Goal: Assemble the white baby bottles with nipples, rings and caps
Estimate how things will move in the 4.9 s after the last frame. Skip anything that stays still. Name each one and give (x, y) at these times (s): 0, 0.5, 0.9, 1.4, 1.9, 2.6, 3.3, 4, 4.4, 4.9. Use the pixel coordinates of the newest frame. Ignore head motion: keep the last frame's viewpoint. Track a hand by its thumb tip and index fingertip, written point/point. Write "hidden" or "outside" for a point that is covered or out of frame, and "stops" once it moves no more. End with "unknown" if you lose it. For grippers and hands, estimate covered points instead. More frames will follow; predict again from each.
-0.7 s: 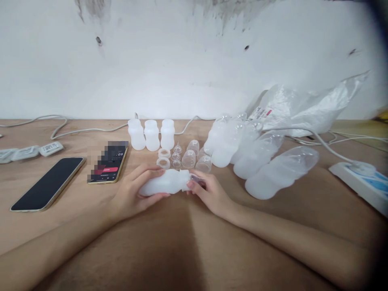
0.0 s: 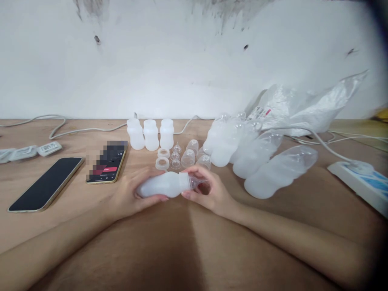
white baby bottle: (159, 186) (162, 187) (158, 181) (153, 172) (153, 172) (153, 172) (154, 175) (155, 176) (156, 177) (156, 179)
screw ring with nipple: (187, 183) (188, 183) (183, 176) (177, 164) (176, 163) (176, 163) (178, 167) (178, 169) (180, 171) (180, 174)
clear dome cap: (204, 162) (204, 162) (204, 162) (201, 168) (193, 175) (204, 160) (200, 164) (193, 168) (193, 169) (191, 172)
left hand: (165, 197)/(165, 175) (165, 200)/(167, 174) (163, 193)/(162, 170) (160, 181)/(153, 163) (159, 180)/(152, 162) (158, 179)/(153, 162) (160, 182)/(154, 165) (161, 184)/(156, 166) (161, 186)/(157, 168) (161, 188)/(158, 170)
right hand: (181, 193)/(182, 177) (182, 193)/(184, 180) (182, 192)/(185, 168) (197, 171)/(196, 156) (191, 178)/(186, 166) (209, 162)/(206, 151) (204, 167)/(200, 155) (197, 177)/(190, 159) (195, 178)/(188, 160) (192, 181)/(185, 162)

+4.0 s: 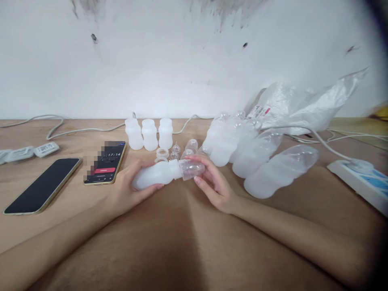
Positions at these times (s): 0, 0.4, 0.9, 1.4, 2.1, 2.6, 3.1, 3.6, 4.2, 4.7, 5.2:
white baby bottle: (153, 176) (154, 178) (154, 180) (154, 181) (153, 187) (155, 188) (157, 189) (213, 179) (230, 165) stops
screw ring with nipple: (177, 169) (179, 171) (179, 175) (179, 176) (180, 183) (182, 185) (183, 184) (222, 162) (240, 148) (246, 146) (245, 148)
clear dome cap: (192, 169) (191, 170) (190, 173) (190, 175) (192, 182) (195, 183) (200, 182) (227, 152) (247, 138) (254, 137) (254, 138)
left hand: (159, 184)/(155, 167) (159, 186)/(156, 168) (160, 189)/(156, 170) (159, 191)/(157, 172) (160, 198)/(159, 176) (162, 201)/(161, 175) (160, 205)/(163, 175) (160, 199)/(165, 174) (159, 194)/(167, 178) (160, 193)/(167, 177) (159, 190)/(166, 177)
right hand: (196, 177)/(189, 159) (194, 179)/(187, 160) (191, 182)/(184, 163) (188, 185)/(183, 165) (188, 195)/(181, 171) (186, 198)/(182, 173) (190, 200)/(186, 171) (220, 160)/(215, 139) (236, 148)/(249, 136) (242, 149)/(255, 132) (231, 148)/(237, 123)

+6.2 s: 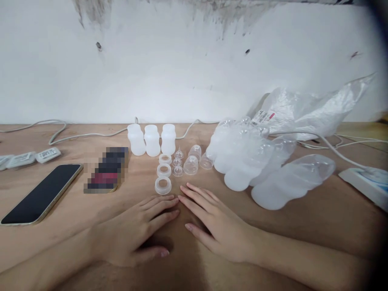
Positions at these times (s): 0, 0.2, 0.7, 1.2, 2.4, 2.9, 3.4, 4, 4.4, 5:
translucent screw ring: (163, 186) (163, 186) (163, 186) (163, 186) (163, 186) (160, 183) (163, 182) (166, 187) (168, 187) (170, 194)
clear silicone nipple: (178, 170) (178, 170) (178, 170) (178, 170) (178, 171) (172, 199) (172, 193) (180, 183) (176, 187) (169, 194)
left hand: (165, 255)/(182, 211) (165, 253)/(182, 211) (165, 254)/(182, 212) (164, 254)/(182, 211) (165, 197)/(160, 187) (158, 187)/(159, 181) (160, 191)/(160, 172) (162, 199)/(163, 178) (164, 200)/(166, 179) (166, 204)/(170, 188)

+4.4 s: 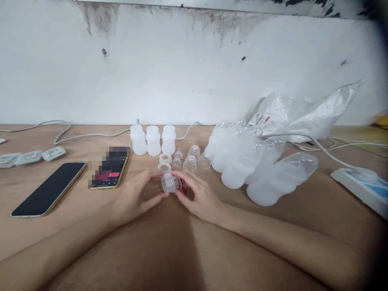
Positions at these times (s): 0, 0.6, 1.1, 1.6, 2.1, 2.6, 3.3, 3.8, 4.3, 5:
translucent screw ring: (169, 183) (170, 189) (166, 185) (165, 190) (164, 194) (162, 193) (161, 193) (161, 195) (160, 189) (170, 188)
clear silicone nipple: (176, 183) (169, 189) (166, 186) (167, 190) (168, 194) (168, 193) (168, 195) (169, 196) (169, 190) (177, 189)
left hand: (164, 194)/(166, 175) (166, 198)/(170, 183) (165, 193)/(166, 177) (166, 199)/(171, 187) (168, 206)/(175, 184) (167, 204)/(169, 186) (167, 205)/(166, 186) (166, 207)/(166, 189) (165, 203)/(166, 182) (171, 204)/(172, 180)
right hand: (178, 191)/(168, 175) (171, 200)/(169, 183) (172, 195)/(169, 180) (169, 196)/(173, 199) (170, 197)/(172, 205) (172, 196)/(179, 205) (175, 202)/(179, 210) (177, 198)/(179, 206) (174, 199)/(175, 195) (168, 199)/(169, 176)

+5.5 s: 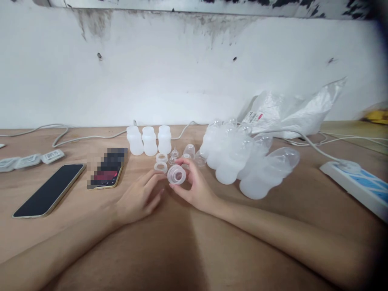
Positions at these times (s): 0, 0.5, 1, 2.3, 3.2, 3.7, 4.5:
translucent screw ring: (176, 175) (176, 176) (176, 176) (178, 180) (177, 181) (180, 187) (177, 180)
clear silicone nipple: (178, 175) (177, 176) (177, 177) (187, 179) (185, 180) (189, 186) (186, 178)
white baby bottle: (164, 140) (164, 140) (164, 138) (160, 185) (156, 185) (160, 191) (158, 186)
left hand: (161, 191)/(170, 179) (152, 138)/(146, 126) (168, 136)/(165, 120) (158, 193)/(164, 171) (159, 194)/(163, 174) (161, 199)/(167, 178) (160, 195)/(163, 173)
right hand: (172, 184)/(174, 164) (172, 184)/(174, 164) (173, 186)/(174, 164) (176, 192)/(176, 171) (180, 189)/(175, 174) (177, 192)/(182, 184) (182, 188)/(178, 172)

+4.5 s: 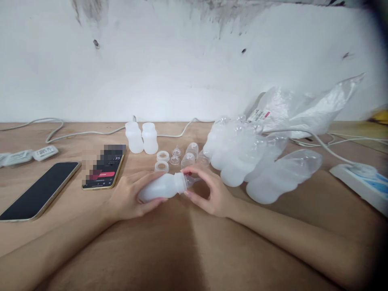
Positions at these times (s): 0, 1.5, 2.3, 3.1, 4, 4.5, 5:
translucent screw ring: (181, 183) (182, 186) (182, 186) (182, 183) (170, 162) (172, 164) (175, 171)
clear silicone nipple: (190, 180) (192, 185) (193, 185) (193, 182) (178, 157) (180, 159) (184, 168)
white baby bottle: (159, 188) (162, 189) (161, 189) (161, 187) (150, 171) (151, 172) (154, 178)
clear dome cap: (188, 160) (188, 160) (188, 160) (188, 160) (191, 174) (203, 158) (195, 169)
left hand: (161, 198)/(165, 174) (163, 199)/(169, 178) (164, 200)/(170, 175) (162, 196)/(169, 173) (157, 179)/(152, 159) (158, 180)/(155, 160) (161, 188)/(160, 164)
right hand: (186, 191)/(182, 174) (182, 193)/(182, 180) (180, 199)/(182, 178) (180, 195)/(183, 169) (189, 178)/(183, 165) (203, 162)/(205, 149) (195, 175)/(196, 160)

